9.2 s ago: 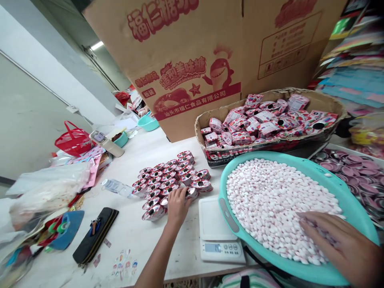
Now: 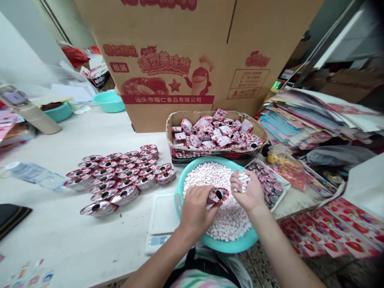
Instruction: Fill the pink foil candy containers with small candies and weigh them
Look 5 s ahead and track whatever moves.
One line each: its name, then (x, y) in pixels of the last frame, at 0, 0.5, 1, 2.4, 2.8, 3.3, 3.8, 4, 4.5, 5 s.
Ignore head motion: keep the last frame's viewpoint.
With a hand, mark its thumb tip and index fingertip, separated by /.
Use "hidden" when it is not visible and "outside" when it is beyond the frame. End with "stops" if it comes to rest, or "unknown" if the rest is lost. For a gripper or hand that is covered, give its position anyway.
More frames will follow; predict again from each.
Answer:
pink foil candy container: (217, 196) (219, 196) (215, 195) (215, 195) (217, 196) (214, 196) (212, 195) (206, 193) (205, 196) (217, 201)
handful of small pale pink candies: (242, 182) hidden hidden (224, 184) (224, 183) (224, 185) hidden hidden hidden hidden
left hand: (220, 204)/(217, 189) (223, 203)/(223, 190) (223, 201)/(220, 188) (223, 200)/(217, 186) (223, 202)/(218, 187) (224, 200)/(216, 187) (219, 201)/(213, 186) (213, 199)/(204, 186) (211, 200)/(203, 188) (218, 208)/(216, 194)

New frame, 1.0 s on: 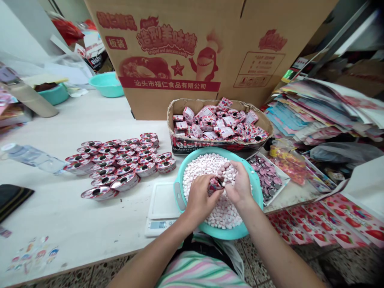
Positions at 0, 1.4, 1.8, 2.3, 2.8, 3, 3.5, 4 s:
pink foil candy container: (215, 186) (215, 185) (216, 186) (213, 187) (212, 185) (205, 183) (204, 186) (216, 191)
left hand: (222, 191)/(220, 179) (222, 191)/(218, 177) (223, 192)/(218, 178) (224, 191)/(217, 178) (218, 191)/(214, 177) (213, 189)/(204, 176) (211, 191)/(203, 178) (217, 198)/(216, 184)

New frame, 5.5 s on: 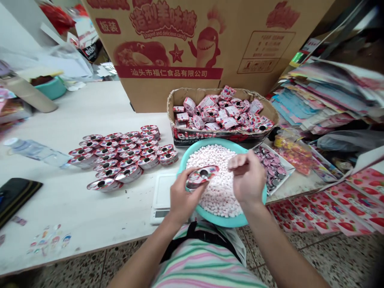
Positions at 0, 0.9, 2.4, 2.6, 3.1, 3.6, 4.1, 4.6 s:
pink foil candy container: (202, 177) (166, 189) (156, 194) stops
handful of small pale pink candies: hidden hidden hidden hidden (211, 175) (195, 175) (151, 180) hidden
left hand: (205, 184)/(197, 171) (159, 197)/(149, 181) (121, 220)/(128, 208) (121, 217)/(127, 206) (131, 218)/(136, 208) (131, 219)/(139, 211) (129, 222)/(138, 215) (128, 223)/(138, 217)

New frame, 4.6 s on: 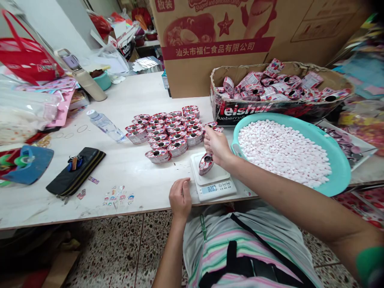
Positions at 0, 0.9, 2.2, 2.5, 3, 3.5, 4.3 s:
left hand: (185, 183)/(191, 181) (185, 183)/(191, 181) (185, 183)/(191, 181) (185, 183)/(191, 181) (185, 183)/(191, 182) (185, 184)/(191, 182) (199, 164)/(198, 159)
right hand: (204, 126)/(211, 138) (233, 115)/(240, 128) (206, 125)/(212, 141) (215, 123)/(221, 135) (207, 130)/(212, 142) (204, 129)/(210, 143) (276, 139)/(284, 155)

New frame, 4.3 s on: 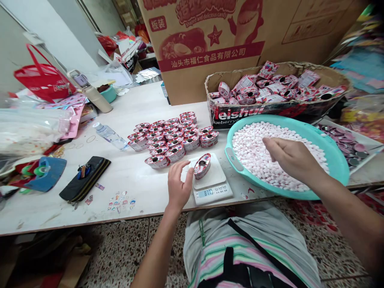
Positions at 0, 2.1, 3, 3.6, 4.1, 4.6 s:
pink foil candy container: hidden hidden (234, 89) (254, 134) (252, 139) (252, 137)
left hand: (192, 170)/(192, 164) (219, 112)/(216, 104) (242, 87)/(234, 84) (262, 134)/(246, 130) (260, 142)/(246, 136) (261, 141)/(245, 135)

